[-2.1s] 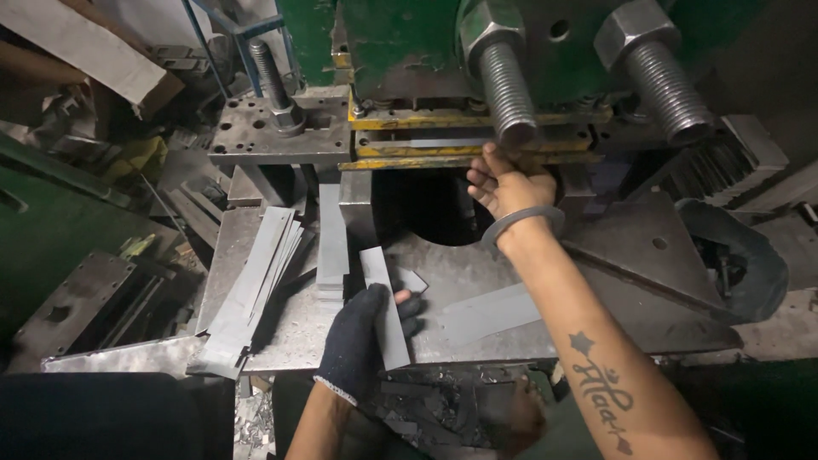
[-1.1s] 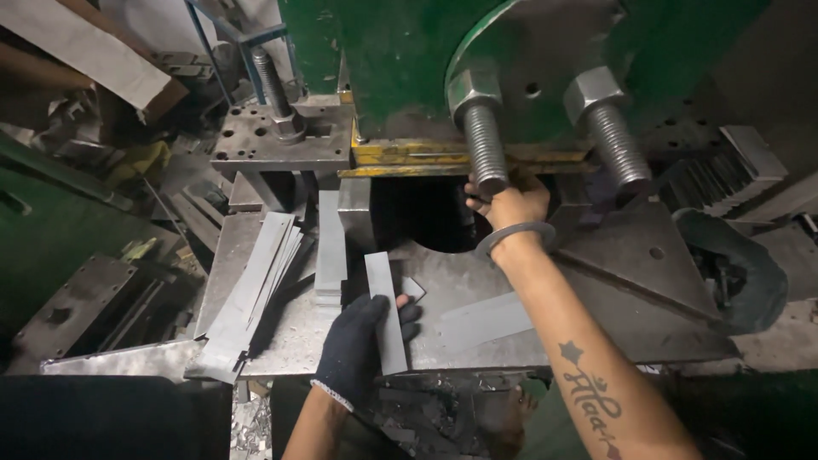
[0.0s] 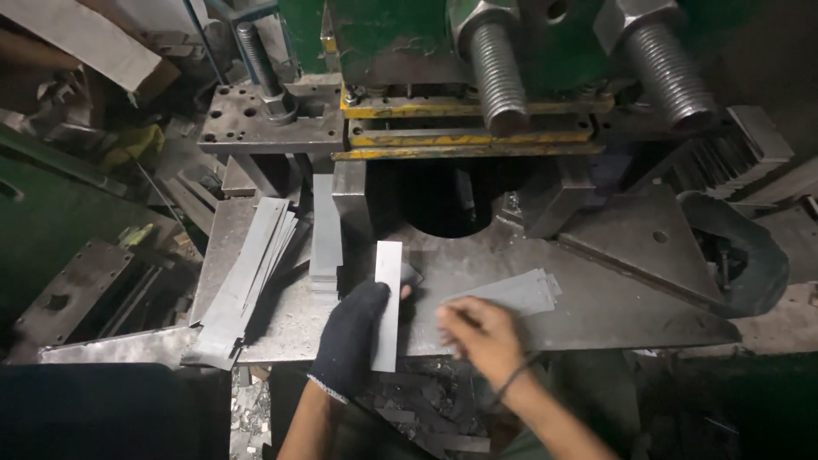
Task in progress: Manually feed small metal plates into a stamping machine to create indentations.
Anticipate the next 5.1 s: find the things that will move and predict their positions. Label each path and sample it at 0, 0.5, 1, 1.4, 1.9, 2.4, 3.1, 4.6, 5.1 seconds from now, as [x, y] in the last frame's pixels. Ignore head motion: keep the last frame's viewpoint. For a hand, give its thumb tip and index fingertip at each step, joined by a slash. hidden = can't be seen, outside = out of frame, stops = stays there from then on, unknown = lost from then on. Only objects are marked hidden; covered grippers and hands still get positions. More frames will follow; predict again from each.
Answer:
thin metal plate: [386, 305] [471, 171] [450, 130] [451, 131] [439, 134] [462, 208] [492, 306] stops
left hand: [379, 289]/[397, 285] [358, 281]/[389, 273] [359, 287]/[385, 276] [361, 286]/[386, 275] [366, 293]/[387, 281] [359, 290]/[384, 275] [402, 324]/[407, 303] [420, 328]/[417, 299] unknown
right hand: [443, 315]/[441, 314] [475, 183]/[483, 186] [480, 136]/[479, 136] [484, 140]/[478, 143] [485, 144]/[482, 141] [494, 142]/[486, 138] [519, 320]/[515, 329] [569, 282]/[575, 281] [571, 284]/[574, 281]

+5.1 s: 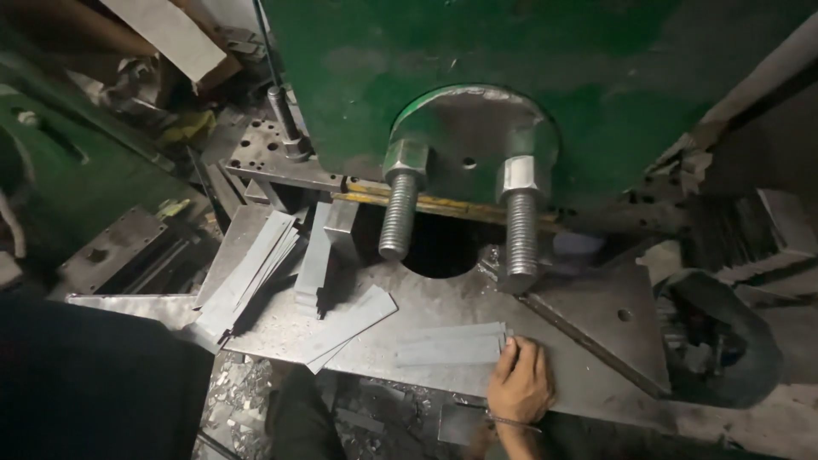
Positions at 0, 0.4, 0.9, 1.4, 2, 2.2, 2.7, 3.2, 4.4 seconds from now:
bunch of blank metal plates: [348, 327] [348, 327] [348, 327] [356, 341] [353, 379] [366, 366] [348, 321] [346, 319] [353, 318]
thin metal plate: hidden hidden hidden hidden hidden [380, 377] [415, 206] [413, 195] [440, 347]
right hand: [511, 340]/[516, 338] [508, 340]/[513, 337] [504, 344]/[510, 344] [503, 342]/[509, 342] [424, 377]/[422, 376] [399, 364]/[402, 366] [456, 215]/[457, 216] [460, 208]/[463, 203] [459, 349]/[460, 350]

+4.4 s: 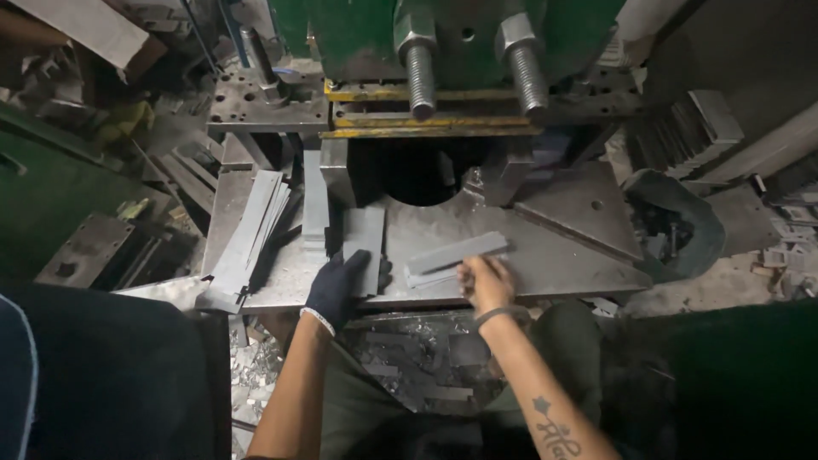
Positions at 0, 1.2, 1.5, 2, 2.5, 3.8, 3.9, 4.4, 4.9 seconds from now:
bunch of blank metal plates: [364, 249] [360, 245] [363, 245] [358, 247] [358, 247] [364, 251] [364, 250] [356, 249] [348, 246]
thin metal plate: hidden [398, 104] [406, 106] [405, 107] [403, 107] [464, 239] stops
thin metal plate: hidden hidden hidden hidden hidden [398, 276] [398, 276] [399, 264] [398, 299]
left hand: [364, 254]/[371, 257] [368, 255]/[372, 251] [372, 256]/[374, 254] [350, 242]/[369, 247] [360, 262]/[368, 254] [374, 257]/[377, 257] [373, 257]/[377, 256] [368, 254]/[372, 255] [351, 249]/[362, 250]
right hand: [470, 258]/[471, 259] [441, 127]/[439, 121] [456, 127]/[450, 127] [443, 121]/[451, 118] [448, 133]/[449, 130] [401, 253]/[404, 252] [395, 260]/[397, 253] [389, 256]/[411, 237] [396, 301]/[390, 282]

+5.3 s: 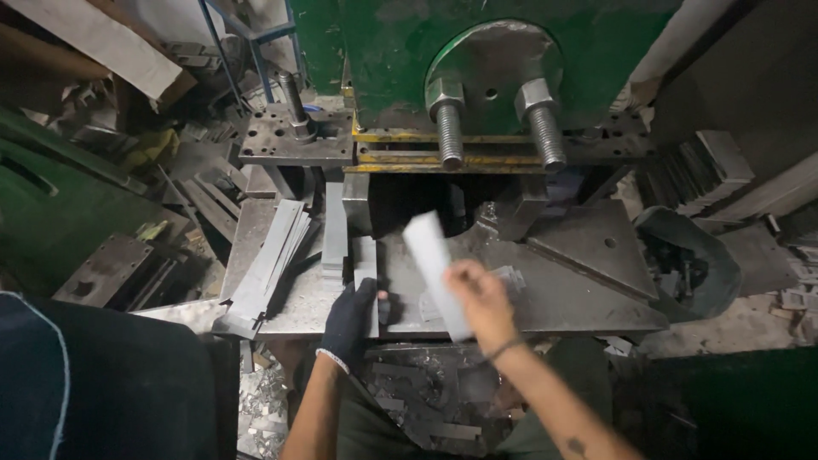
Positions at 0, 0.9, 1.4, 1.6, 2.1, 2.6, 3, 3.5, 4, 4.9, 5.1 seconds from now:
thin metal plate: [437, 276] [430, 152] [427, 154] [428, 152] [446, 201] [469, 258] [465, 294] stops
thin metal plate: hidden hidden hidden hidden hidden hidden [406, 284] [458, 182] [424, 154] hidden hidden
left hand: [370, 279]/[379, 288] [375, 281]/[385, 284] [374, 280]/[385, 283] [366, 278]/[385, 286] [372, 279]/[381, 279] [369, 281]/[379, 282] [387, 288]/[388, 284] [368, 278]/[379, 281] [364, 279]/[377, 280] [373, 281]/[381, 281] [375, 282]/[384, 280]
right hand: [446, 286]/[443, 283] [459, 166]/[457, 162] [469, 171]/[469, 168] [466, 168]/[469, 162] [463, 161]/[470, 156] [475, 266]/[474, 269] [442, 296]/[441, 298] [455, 198]/[459, 198] [462, 166]/[460, 163] [472, 163]/[472, 159] [468, 153]/[467, 154]

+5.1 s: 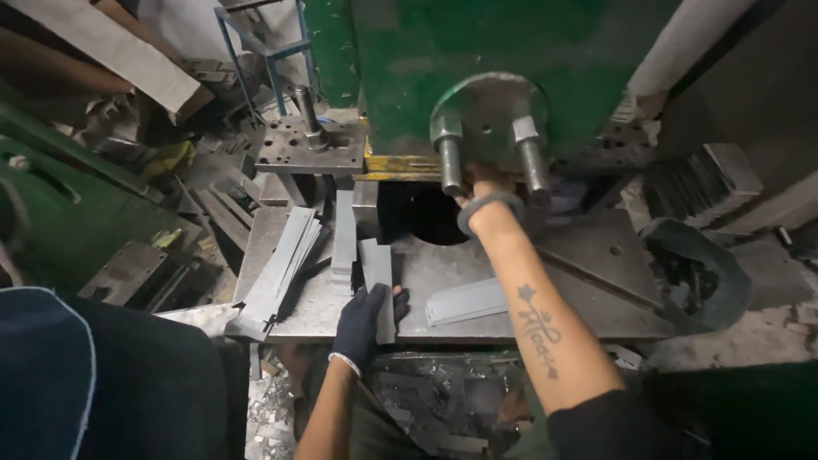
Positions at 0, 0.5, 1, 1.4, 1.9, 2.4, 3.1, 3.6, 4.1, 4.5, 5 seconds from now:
thin metal plate: hidden hidden [401, 298] [455, 215] [422, 159] [422, 157] [453, 201] [459, 297] stops
thin metal plate: hidden hidden hidden [374, 292] [375, 292] [375, 291] [372, 293] [375, 300] [432, 253] [425, 162] [425, 162]
left hand: [379, 288]/[388, 286] [374, 290]/[387, 291] [387, 296]/[394, 297] [371, 286]/[386, 294] [372, 284]/[389, 289] [373, 285]/[390, 289] [372, 293]/[378, 290] [374, 294]/[379, 294] [389, 303]/[398, 293] [376, 286]/[393, 294] [377, 288]/[389, 292]
right hand: [469, 162]/[469, 162] [482, 308]/[480, 309] [424, 315]/[425, 312] [443, 233]/[447, 231] [448, 178]/[447, 172] [460, 174]/[463, 170] [461, 210]/[457, 217] [464, 321]/[463, 325] [439, 262]/[443, 261] [452, 173]/[453, 168] [466, 172]/[468, 166]

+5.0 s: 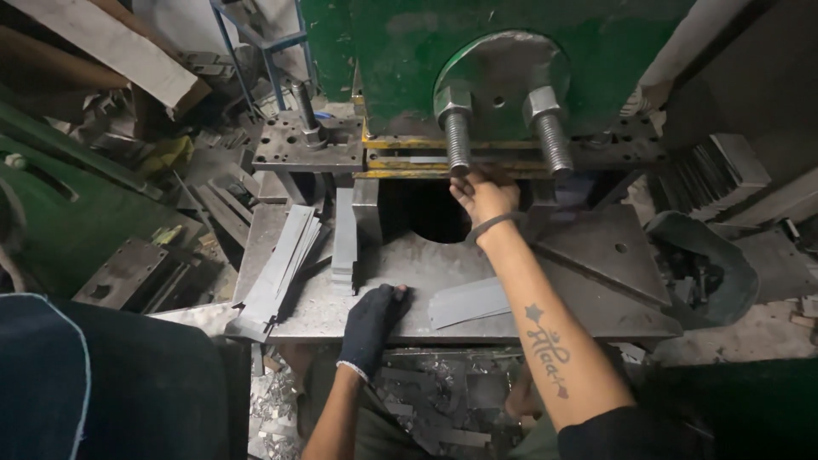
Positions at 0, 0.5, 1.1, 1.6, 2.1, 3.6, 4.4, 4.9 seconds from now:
thin metal plate: [432, 160] [425, 157] [456, 232] [482, 295] hidden hidden hidden hidden
stack of stamped metal plates: [469, 304] [469, 304] [469, 304] [469, 304] [493, 310] hidden hidden hidden
left hand: [383, 289]/[395, 292] [399, 296]/[397, 298] [398, 296]/[397, 293] [406, 302]/[396, 299] [404, 305]/[396, 299] [745, 454]/[745, 429] [562, 282]/[551, 247] [452, 218]/[413, 192]
right hand: [474, 170]/[476, 164] [470, 164]/[472, 166] [469, 164]/[471, 161] [488, 306]/[489, 307] [455, 356]/[466, 287] outside [575, 434]/[584, 425] [492, 443]/[496, 429]

